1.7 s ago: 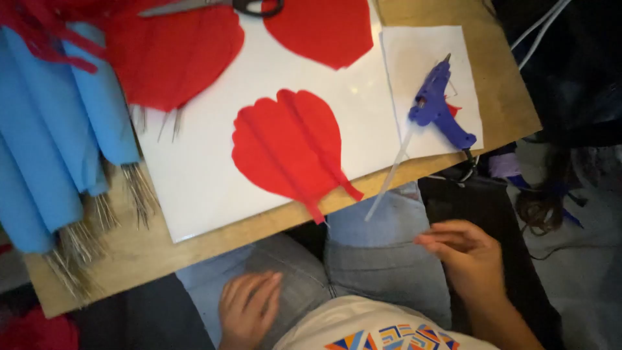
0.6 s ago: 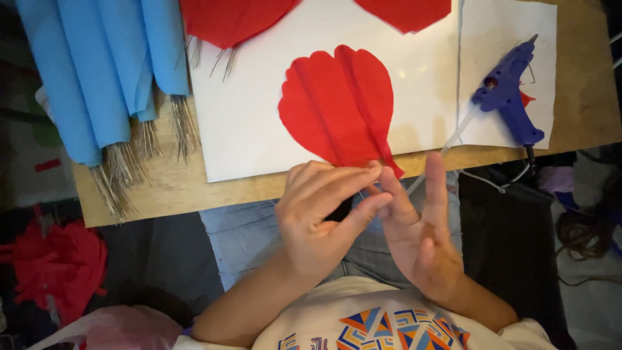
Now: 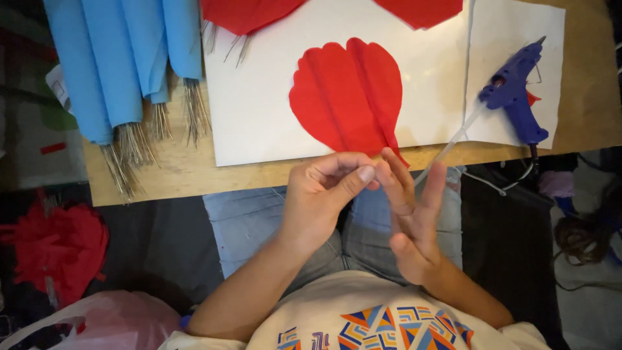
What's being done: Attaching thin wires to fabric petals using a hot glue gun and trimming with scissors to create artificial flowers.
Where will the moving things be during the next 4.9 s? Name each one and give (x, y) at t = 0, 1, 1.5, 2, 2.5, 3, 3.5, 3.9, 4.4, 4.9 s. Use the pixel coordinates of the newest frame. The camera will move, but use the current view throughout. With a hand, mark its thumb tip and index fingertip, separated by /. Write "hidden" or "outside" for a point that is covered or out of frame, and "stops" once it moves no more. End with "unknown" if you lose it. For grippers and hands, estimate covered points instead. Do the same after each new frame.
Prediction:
narrow red fabric strip: (373, 102) (373, 102) (373, 102) (373, 102) (373, 102) (373, 102) (373, 102) (373, 102) (382, 118) (386, 85)
left hand: (377, 168)/(380, 166) (376, 200)/(375, 202) (382, 202)/(383, 202) (334, 183)/(333, 189) (373, 195)/(380, 192) (258, 291)/(281, 284) (338, 157)/(349, 111) (373, 133)/(356, 66) (372, 135)/(367, 73) (364, 111)/(364, 55)
right hand: (396, 238)/(439, 164) (462, 244)/(456, 159) (417, 266)/(453, 188) (470, 235)/(455, 155) (452, 247)/(436, 167) (454, 182)/(467, 182) (392, 116)/(387, 88) (355, 122)/(363, 59) (391, 149)/(403, 143) (379, 80)/(391, 70)

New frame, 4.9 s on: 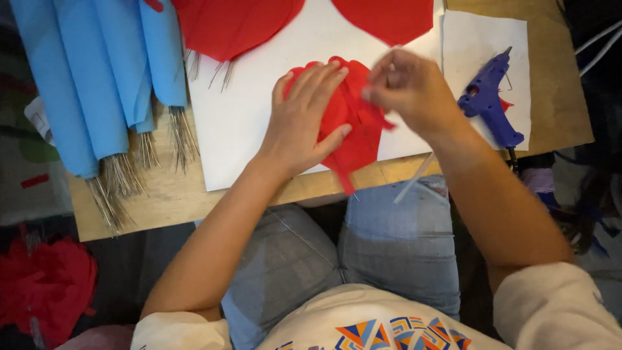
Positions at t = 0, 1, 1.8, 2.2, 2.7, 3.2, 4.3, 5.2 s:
blue hot glue gun: (486, 93) (486, 93) (489, 94) (531, 82) (493, 92) (406, 107) (401, 108) (405, 112)
narrow red fabric strip: (367, 99) (324, 50) stops
left hand: (349, 124)/(345, 71) (352, 135)/(343, 83) (374, 143)/(345, 84) (374, 144)/(344, 84) (373, 145)/(343, 83) stops
right hand: (361, 94)/(371, 84) (437, 117)/(438, 115) (488, 118)/(505, 106) (504, 110)/(533, 99) (491, 123)/(475, 110) (403, 123)/(404, 142) (401, 128)/(407, 155) (407, 132)/(413, 142)

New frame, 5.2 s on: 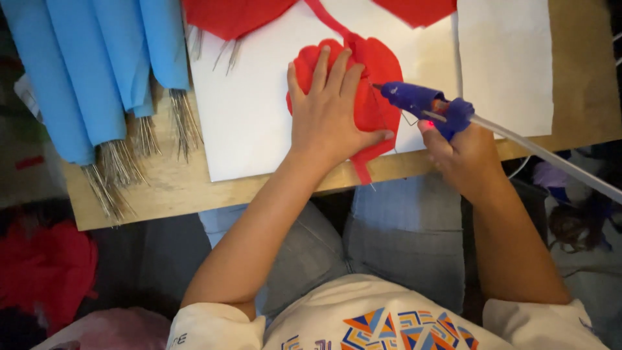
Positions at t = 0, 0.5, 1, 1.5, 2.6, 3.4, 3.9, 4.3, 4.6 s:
blue hot glue gun: (429, 104) (427, 111) (426, 114) (426, 119) (430, 121) (513, 96) stops
narrow red fabric strip: (341, 31) (341, 31) (341, 31) (341, 31) (341, 31) (341, 31) (341, 31) (361, 39) (384, 78)
left hand: (389, 135)/(358, 66) (390, 135)/(359, 66) (392, 136)/(360, 65) (391, 135)/(359, 66) (390, 135)/(359, 66) (389, 137)/(361, 46) (390, 135)/(362, 44) (390, 138)/(359, 42) (388, 137)/(364, 64)
right hand: (428, 125)/(433, 137) (425, 129)/(429, 133) (427, 133)/(432, 124) (426, 138)/(433, 135) (429, 139)/(437, 142) (521, 121)/(535, 102) (372, 75)/(381, 69) (362, 69)/(381, 70) (387, 98)/(391, 94)

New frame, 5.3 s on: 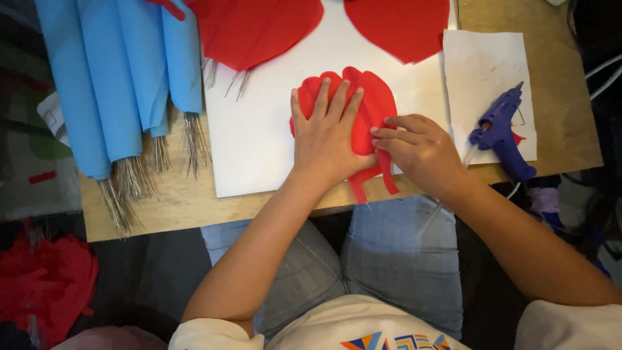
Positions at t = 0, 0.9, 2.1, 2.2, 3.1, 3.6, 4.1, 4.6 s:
left hand: (378, 151)/(361, 91) (385, 158)/(361, 91) (377, 151)/(360, 93) (377, 146)/(358, 93) (395, 175)/(376, 115) (382, 183)/(366, 115) (371, 191)/(362, 140) (373, 192)/(361, 140)
right hand: (377, 146)/(378, 143) (383, 171)/(390, 154) (361, 153)/(370, 112) (360, 149)/(368, 110) (424, 194)/(432, 160) (416, 177)/(421, 174) (416, 165)/(429, 159) (415, 149)/(421, 153)

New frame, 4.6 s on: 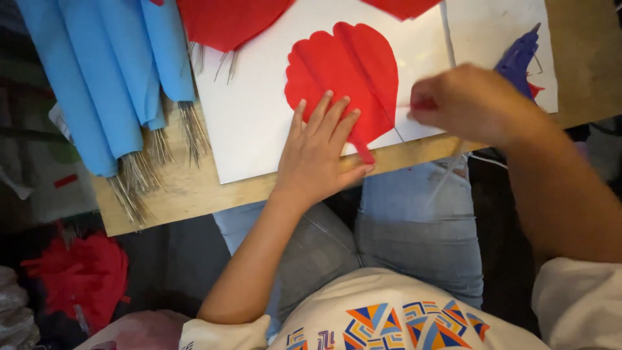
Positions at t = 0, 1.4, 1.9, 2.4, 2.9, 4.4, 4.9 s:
blue hot glue gun: (515, 67) (524, 76) (576, 69) (443, 109) (427, 104) (430, 113) (430, 117)
narrow red fabric strip: (381, 99) (359, 59) (359, 60) (357, 67) (364, 72) (368, 78) (368, 78)
left hand: (373, 165)/(355, 112) (398, 129)/(367, 71) (383, 88)/(362, 58) (364, 75)/(365, 62) (363, 74)/(364, 64) stops
right hand: (414, 115)/(422, 119) (516, 104)/(538, 84) (548, 101)/(573, 81) (447, 130)/(433, 129) (428, 122)/(420, 133) (434, 131)/(439, 153) (431, 134)/(443, 147)

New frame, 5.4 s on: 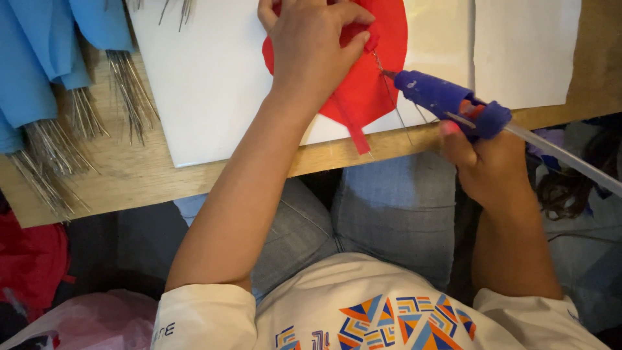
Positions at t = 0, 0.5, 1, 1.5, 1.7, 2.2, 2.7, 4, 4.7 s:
blue hot glue gun: (451, 101) (456, 106) (456, 111) (517, 74) (521, 56) (526, 55) stops
narrow red fabric strip: (370, 38) (371, 38) (371, 38) (365, 33) (362, 25) (368, 22) (383, 65) (380, 71) (379, 64)
left hand: (364, 33)/(367, 21) (363, 32)/(368, 21) (364, 33)/(367, 21) (324, 26)/outside (354, 32)/outside (365, 43)/outside (360, 31)/outside (374, 54)/outside (367, 66)/(375, 8)
right hand: (450, 123)/(458, 125) (453, 126)/(462, 148) (452, 131)/(461, 151) (499, 110)/(542, 81) (516, 94)/(544, 74) (364, 44)/(383, 36) (388, 88)/(396, 85) (387, 115)/(387, 75) (423, 133)/(441, 113)

